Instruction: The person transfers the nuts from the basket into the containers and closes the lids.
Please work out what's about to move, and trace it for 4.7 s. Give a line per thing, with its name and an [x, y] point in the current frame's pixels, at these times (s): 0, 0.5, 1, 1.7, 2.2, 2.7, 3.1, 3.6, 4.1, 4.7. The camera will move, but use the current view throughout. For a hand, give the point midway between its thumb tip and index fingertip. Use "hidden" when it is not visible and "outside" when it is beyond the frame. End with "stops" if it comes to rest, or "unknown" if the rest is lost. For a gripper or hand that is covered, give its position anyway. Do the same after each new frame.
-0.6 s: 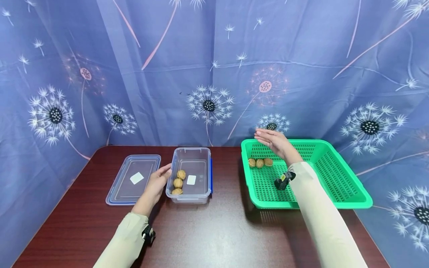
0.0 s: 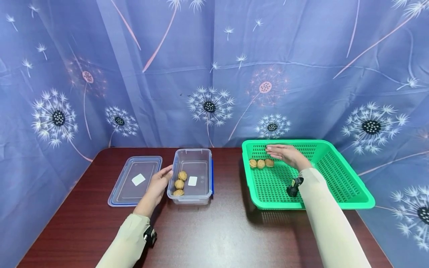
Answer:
walnut: [269, 163] [269, 163] [269, 165] [270, 166] [269, 160] [269, 153] [264, 146] [257, 137] [245, 129] [224, 128]
right hand: [270, 148] [272, 158] [271, 163] [272, 163] [273, 158] [273, 150] [269, 144] [262, 134] [250, 127] [229, 126]

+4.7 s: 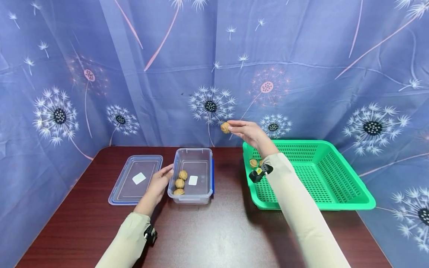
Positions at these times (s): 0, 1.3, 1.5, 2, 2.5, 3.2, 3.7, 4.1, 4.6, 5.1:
walnut: [225, 127] [191, 153] [188, 157] [184, 164] stops
right hand: [231, 125] [195, 151] [192, 155] [187, 162] [187, 164] [187, 163] [189, 152] [195, 142] [212, 131] [229, 127]

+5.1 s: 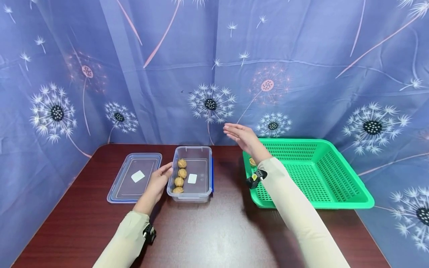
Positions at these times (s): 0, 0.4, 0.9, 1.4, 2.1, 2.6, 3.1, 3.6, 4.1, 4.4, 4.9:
walnut: [263, 163] [263, 163] [263, 163] [263, 163] [263, 163] [261, 164] [261, 164] [262, 163] [262, 156] [262, 152] [259, 146]
right hand: [229, 126] [243, 125] [257, 131] [262, 139] [266, 152] [265, 160] [265, 162] [266, 161] [266, 156] [267, 152] [264, 145]

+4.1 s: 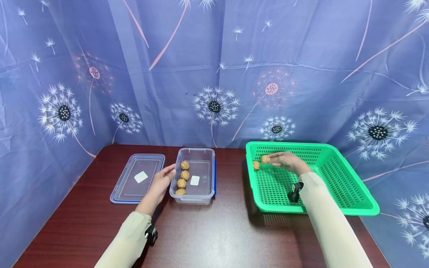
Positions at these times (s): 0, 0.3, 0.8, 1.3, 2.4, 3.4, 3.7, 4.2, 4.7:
walnut: [265, 159] [265, 155] [263, 149] [255, 141] [216, 139] [192, 162] [189, 171] [184, 181] [182, 184]
right hand: [270, 159] [270, 155] [268, 148] [259, 141] [221, 139] [197, 162] [193, 171] [188, 179] [187, 182]

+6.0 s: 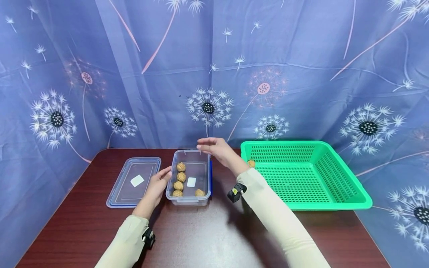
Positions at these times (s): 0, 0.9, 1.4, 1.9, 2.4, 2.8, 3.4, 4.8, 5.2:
walnut: [251, 164] [251, 164] [251, 164] [251, 164] [251, 164] [252, 166] [253, 167] [253, 148] [250, 142]
right hand: [200, 145] [238, 132] [253, 139] [254, 149] [254, 161] [253, 165] [254, 165] [257, 147] [254, 141]

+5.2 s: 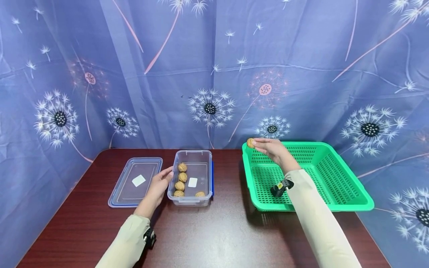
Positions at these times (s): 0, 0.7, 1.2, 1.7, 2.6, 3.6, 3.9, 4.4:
walnut: [251, 143] [232, 139] [212, 148] [197, 160] [185, 176] [184, 178] [184, 179] hidden
right hand: [256, 142] [237, 138] [217, 147] [200, 159] [188, 174] [186, 177] [187, 175] [188, 172]

